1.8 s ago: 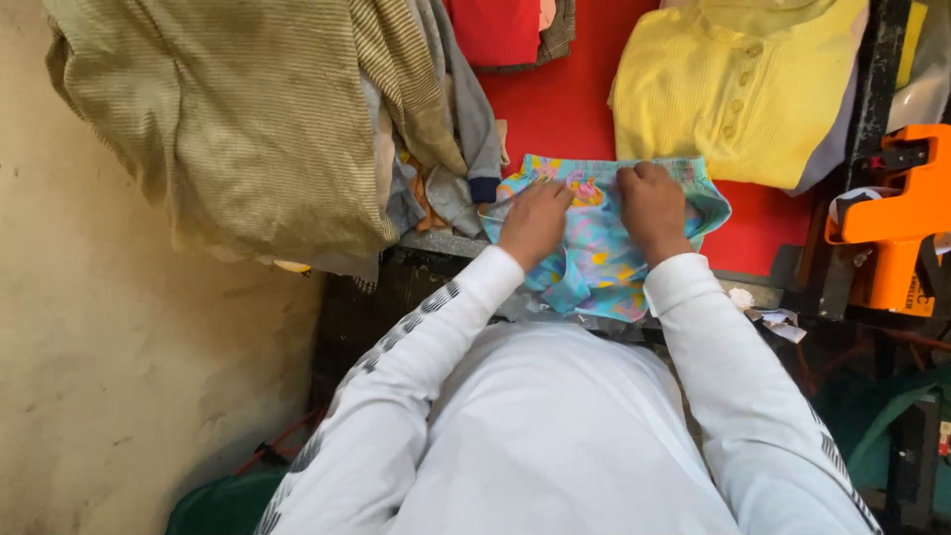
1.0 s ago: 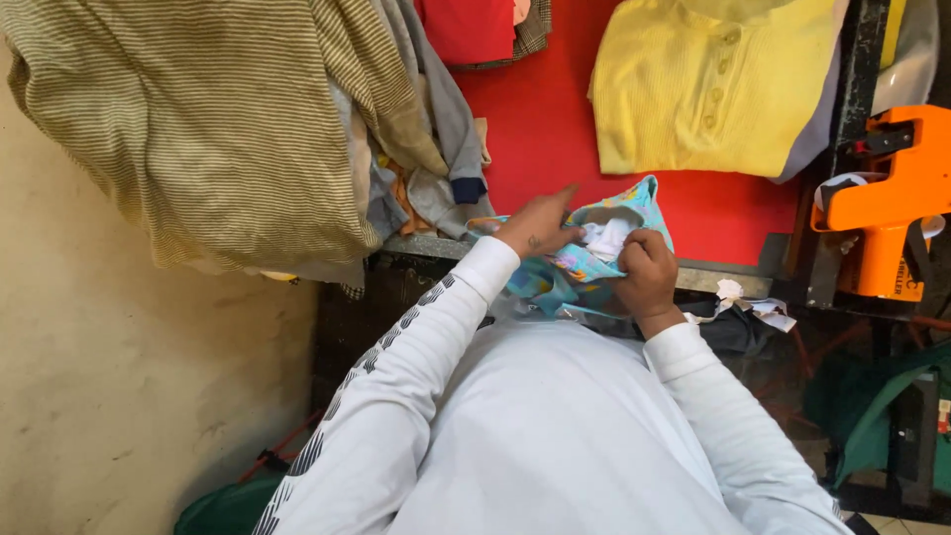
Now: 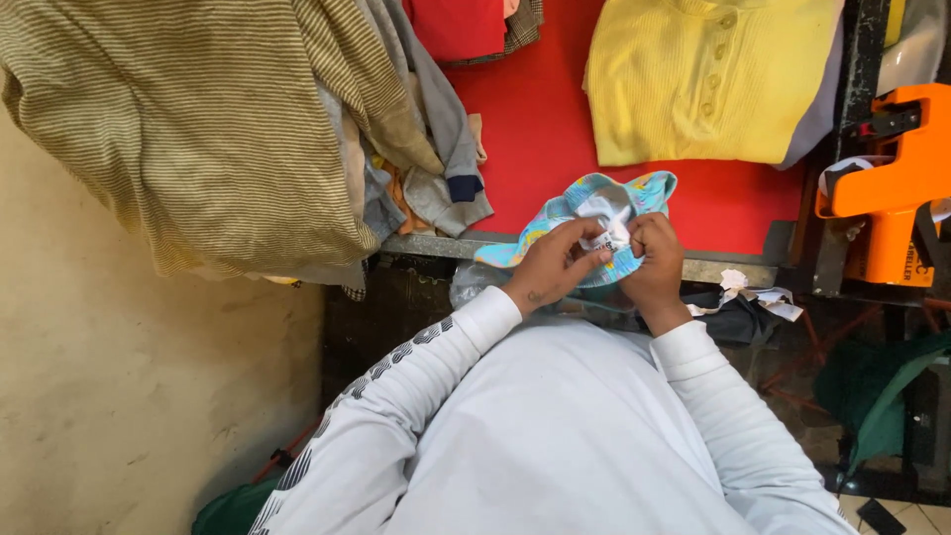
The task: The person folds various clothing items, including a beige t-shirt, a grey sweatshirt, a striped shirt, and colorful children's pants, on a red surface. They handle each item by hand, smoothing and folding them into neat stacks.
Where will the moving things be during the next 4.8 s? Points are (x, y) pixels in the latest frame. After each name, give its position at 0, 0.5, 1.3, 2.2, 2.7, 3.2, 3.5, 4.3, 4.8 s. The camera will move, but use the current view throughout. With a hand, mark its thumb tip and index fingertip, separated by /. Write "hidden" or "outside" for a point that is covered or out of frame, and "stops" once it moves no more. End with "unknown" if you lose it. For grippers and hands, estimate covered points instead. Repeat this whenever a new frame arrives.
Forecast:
turquoise patterned shorts: (594, 230) (596, 237) (591, 244) (241, 182) (218, 96) (229, 115) stops
red pants with striped waistband: (456, 28) (456, 28) (456, 28) (456, 28) (456, 28) (456, 28) outside (568, 182) (564, 182)
left hand: (609, 255)/(601, 233) (589, 225)/(594, 220) (543, 225)/(542, 197) outside (250, 85)/(180, 52) (455, 221)/(460, 208) (499, 240)/(502, 228) (554, 235)/(545, 236) (545, 228)/(540, 236)
right hand: (606, 239)/(642, 258) (608, 237)/(637, 216) (663, 212)/(660, 189) (322, 104)/(322, 63) (302, 68)/(236, 26) (476, 56)/(476, 32) (508, 36)/(507, 35) (568, 259)/(561, 247) (568, 262)/(562, 256)

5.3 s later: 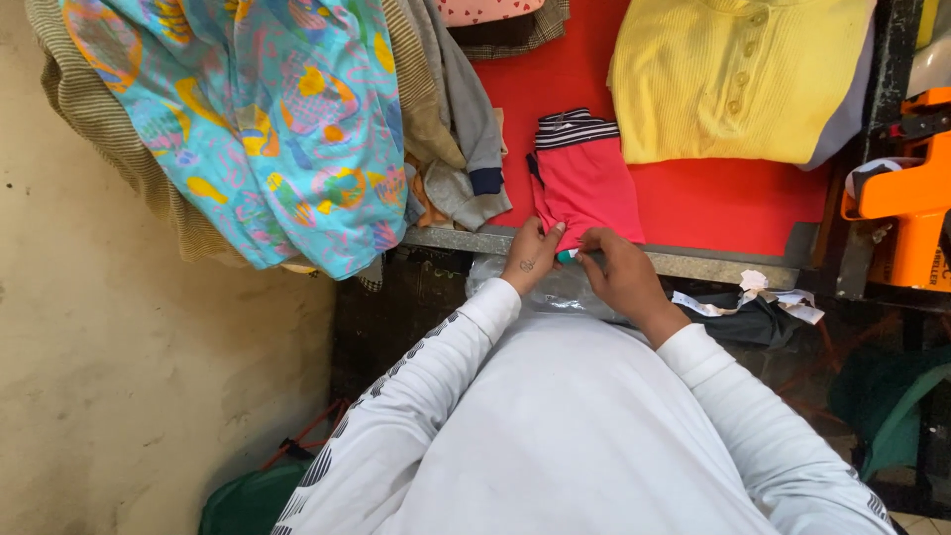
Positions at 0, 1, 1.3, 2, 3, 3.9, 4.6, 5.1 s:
red pants with striped waistband: (585, 178) (595, 185) (593, 187) (593, 182) (594, 182) (585, 192) (598, 223) (603, 216)
teal green pants: (565, 257) (616, 247) (615, 251) (585, 156) stops
left hand: (561, 226)/(555, 235) (579, 230)/(569, 235) (576, 232)/(566, 236) (559, 240)/(547, 228) (563, 241)/(538, 206) (572, 205)/(580, 172) (587, 181)/(589, 170) (572, 232)/(570, 148)
right hand: (581, 261)/(581, 242) (599, 264)/(603, 259) (601, 268)/(610, 262) (751, 280)/(778, 254) (746, 277)/(777, 256) (595, 209)/(594, 202) (627, 199)/(629, 209) (648, 247)/(682, 161)

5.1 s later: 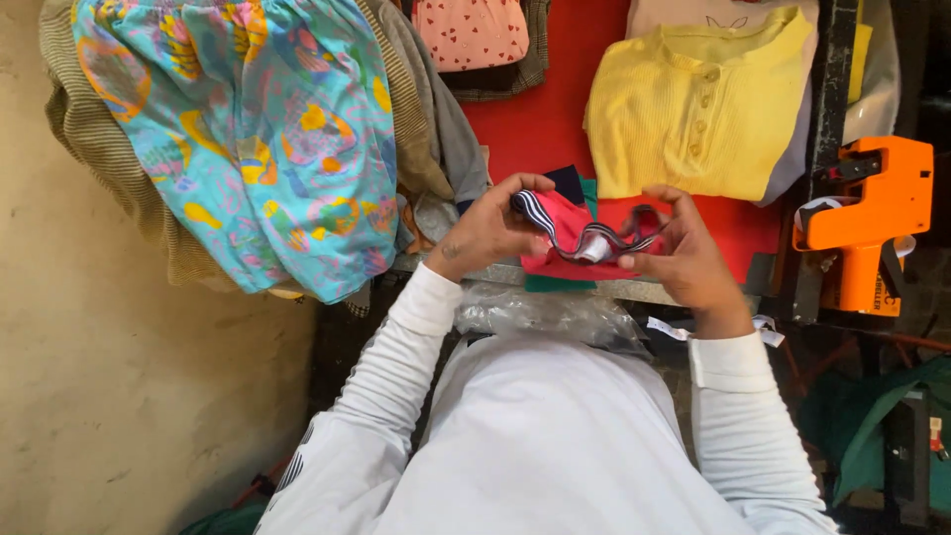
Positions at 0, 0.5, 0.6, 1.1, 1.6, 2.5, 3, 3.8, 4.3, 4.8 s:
red pants with striped waistband: (580, 241) (607, 272) (594, 241) (563, 241) (531, 242) (533, 244) (532, 241) (570, 237) (520, 256) (172, 76)
left hand: (552, 255)/(550, 180) (534, 220)/(524, 221) (529, 163)/(518, 183) (560, 242)/(562, 181) (568, 210)/(579, 217) (572, 236)/(572, 206) (573, 234)/(567, 205) (522, 265)/(520, 258) (463, 284)/(468, 238) unknown
right hand: (621, 270)/(649, 194) (710, 251)/(713, 226) (688, 189)/(706, 183) (627, 225)/(626, 209) (572, 250)/(611, 216) (607, 244)/(602, 240) (591, 248)/(593, 231) (655, 215)/(646, 204) (587, 252)/(593, 235) (253, 7)/outside

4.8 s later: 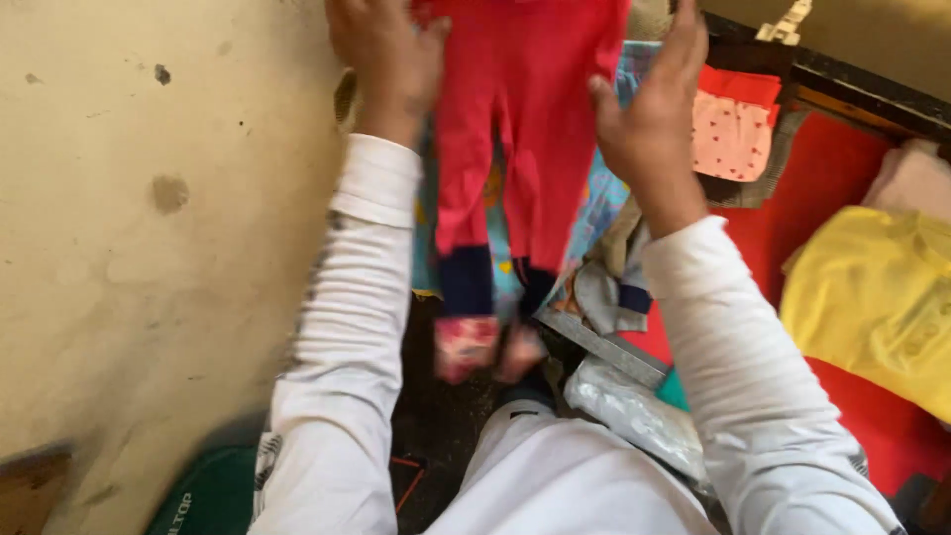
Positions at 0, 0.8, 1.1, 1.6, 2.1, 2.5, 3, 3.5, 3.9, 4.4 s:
red pants with striped waistband: (513, 119) (536, 129) stops
teal green pants: (672, 389) (742, 357) (760, 384) (832, 437) (863, 436) (850, 394) (824, 412) (852, 422) (838, 411) (837, 408)
right hand: (600, 85)/(670, 15) (706, 359)/(760, 344) (728, 379)/(746, 359) (747, 396)/(780, 374) (883, 428)/(891, 399) (833, 418)/(846, 392) (765, 414)/(793, 371) (784, 422)/(793, 397) (760, 412)/(764, 402) (761, 410)/(762, 406)

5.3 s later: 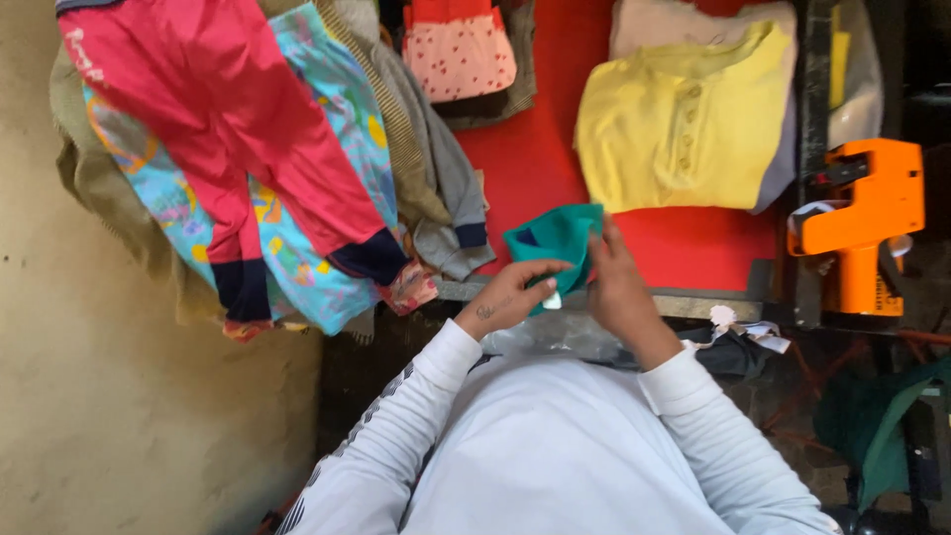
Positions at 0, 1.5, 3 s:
teal green pants: (556, 245) (532, 213) (538, 248)
left hand: (556, 281)/(569, 261) (510, 242)/(483, 234) (518, 193)/(526, 168)
right hand: (602, 279)/(590, 233) (561, 243)/(572, 247) (585, 239)/(578, 224)

